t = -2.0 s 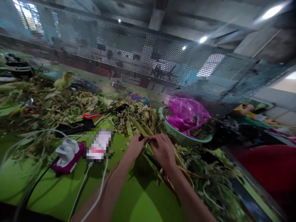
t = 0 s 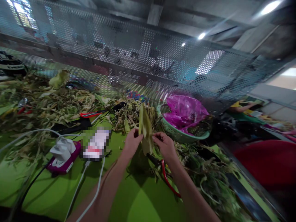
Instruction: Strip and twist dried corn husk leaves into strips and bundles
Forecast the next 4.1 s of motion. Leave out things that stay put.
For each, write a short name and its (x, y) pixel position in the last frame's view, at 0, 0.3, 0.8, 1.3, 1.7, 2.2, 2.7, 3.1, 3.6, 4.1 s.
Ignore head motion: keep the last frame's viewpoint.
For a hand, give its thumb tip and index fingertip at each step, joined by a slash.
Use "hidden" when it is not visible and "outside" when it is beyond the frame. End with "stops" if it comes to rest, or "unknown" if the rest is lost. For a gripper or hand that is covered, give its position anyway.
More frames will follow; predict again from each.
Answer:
broad pale green corn husk: (146, 128) (145, 130) (136, 124) (138, 121) (133, 119) (140, 121) (135, 120) (132, 127) stops
long yellow-green corn husk: hidden hidden hidden hidden (153, 127) (165, 132) (163, 128) (142, 130) (149, 130) (153, 131)
left hand: (143, 135)/(142, 133) (140, 135)/(139, 133) (137, 135)/(135, 128) (132, 132)/(131, 121) (128, 132)/(128, 119) (133, 132)/(134, 122) (139, 131)/(137, 122) (147, 135)/(147, 134) (152, 145)/(150, 137) (148, 137)/(149, 139)
right hand: (152, 137)/(153, 137) (155, 134)/(156, 136) (157, 133)/(157, 133) (152, 133)/(150, 131) (157, 129)/(159, 133) (173, 131)/(174, 136) (170, 131)/(169, 136) (155, 136)/(154, 141) (151, 138)/(153, 141) (157, 136)/(156, 137)

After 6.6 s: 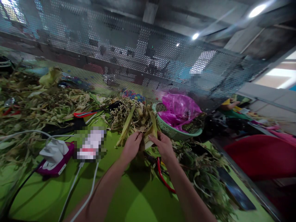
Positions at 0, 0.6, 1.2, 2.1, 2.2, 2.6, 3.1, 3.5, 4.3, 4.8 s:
long yellow-green corn husk: (154, 128) (167, 127) (147, 130) (146, 132) (146, 132) (146, 132) (147, 130) (159, 131) (160, 129) (167, 142)
left hand: (142, 134)/(145, 137) (131, 129)/(133, 135) (147, 137)/(146, 135) (145, 139)/(145, 138) (144, 138)/(145, 138) (145, 138)/(145, 139) (146, 139)/(148, 138) (138, 126)/(136, 128) (142, 131)/(138, 129) (143, 131)/(138, 129)
right hand: (149, 136)/(149, 135) (159, 133)/(159, 133) (147, 142)/(146, 141) (147, 138)/(148, 140) (147, 138)/(148, 139) (148, 139)/(148, 139) (149, 139)/(149, 140) (165, 135)/(165, 133) (163, 131)/(168, 123) (141, 141)/(143, 145)

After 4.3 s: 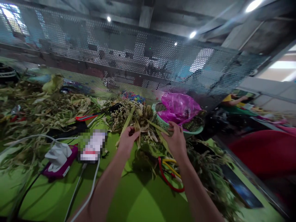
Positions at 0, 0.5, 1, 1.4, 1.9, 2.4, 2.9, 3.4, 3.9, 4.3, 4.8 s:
long yellow-green corn husk: (160, 129) (166, 140) (166, 140) (166, 140) (166, 140) hidden hidden hidden hidden hidden hidden
narrow corn husk strip: (138, 131) (139, 132) (139, 131) (138, 133) (140, 132) (143, 130) (142, 132) (142, 133) (142, 135) (141, 135) (144, 134)
left hand: (142, 132)/(138, 130) (143, 132)/(138, 130) (145, 135)/(142, 133) (142, 133)/(138, 134) (146, 134)/(141, 136) (148, 139)/(142, 137) (147, 139)/(141, 138) (147, 139)/(140, 138) (150, 139)/(145, 139) (148, 138)/(143, 139) (150, 138)/(147, 141)
right hand: (162, 131)/(167, 123) (141, 141)/(143, 145) (143, 138)/(144, 138) (143, 142)/(142, 137) (143, 141)/(145, 141) (145, 141)/(148, 138) (145, 142)/(146, 139) (146, 140)/(146, 140) (147, 139)/(149, 138) (147, 141)/(146, 139) (149, 138)/(149, 139)

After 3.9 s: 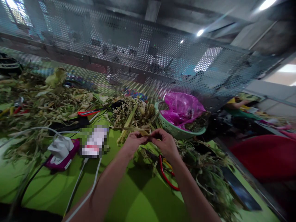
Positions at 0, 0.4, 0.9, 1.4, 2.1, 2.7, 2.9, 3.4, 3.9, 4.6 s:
narrow corn husk strip: (144, 133) (144, 133) (146, 132) (146, 133) (150, 131) (147, 132) stops
left hand: (152, 138)/(147, 137) (150, 137)/(145, 136) (153, 137)/(149, 139) (149, 137)/(146, 138) (152, 137)/(151, 138) (147, 137)/(148, 137) stops

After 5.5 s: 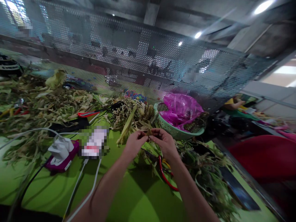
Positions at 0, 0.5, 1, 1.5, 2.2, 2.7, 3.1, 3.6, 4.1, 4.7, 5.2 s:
narrow corn husk strip: (148, 132) (147, 131) (147, 134) (141, 135) (145, 135) (147, 134) (145, 134) (142, 137) (142, 135) (148, 138) (148, 140)
scissors with red and yellow handles: (163, 166) (163, 166) (163, 166) (163, 166) (163, 166) (163, 166) (163, 166) (167, 163) (172, 161) (167, 156) (160, 157)
left hand: (149, 137)/(148, 138) (148, 135)/(146, 134) (147, 136)/(145, 136) (145, 136)/(141, 135) (148, 135)/(144, 134) (151, 138)/(145, 138) (148, 135)/(142, 137) (145, 133)/(139, 134) (144, 132)/(140, 134) (150, 137)/(145, 138) (145, 141)/(145, 139)
right hand: (150, 137)/(152, 132) (149, 135)/(150, 137) (151, 133)/(151, 136) (147, 138)/(145, 136) (147, 136)/(148, 138) (152, 133)/(153, 136) (171, 136)/(171, 132) (177, 173)/(168, 155) (167, 163)/(165, 153) (160, 158)/(159, 150) (160, 164)/(159, 154)

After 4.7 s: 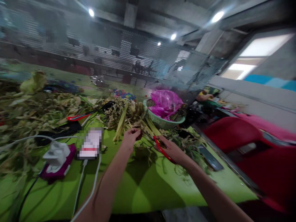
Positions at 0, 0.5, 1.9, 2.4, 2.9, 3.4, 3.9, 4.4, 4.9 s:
narrow corn husk strip: (141, 131) (140, 133) (147, 137) (147, 137) (159, 128) (159, 128) (149, 133) (147, 136) (149, 135)
scissors with red and yellow handles: (158, 144) (153, 146) stops
left hand: (143, 129)/(138, 132) (138, 134)/(138, 132) (147, 139)/(141, 135) (151, 137)/(144, 136) (145, 147)/(142, 146) (145, 155)/(146, 153) (148, 140)/(145, 136) (147, 139)/(142, 135) (150, 138)/(146, 136)
right hand: (153, 145)/(151, 139) (153, 151)/(151, 143) (151, 137)/(149, 137) (150, 137)/(149, 139) (161, 129)/(161, 131) (161, 128)/(161, 130) (155, 134)/(155, 135) (151, 137)/(151, 138) (152, 136)/(153, 137)

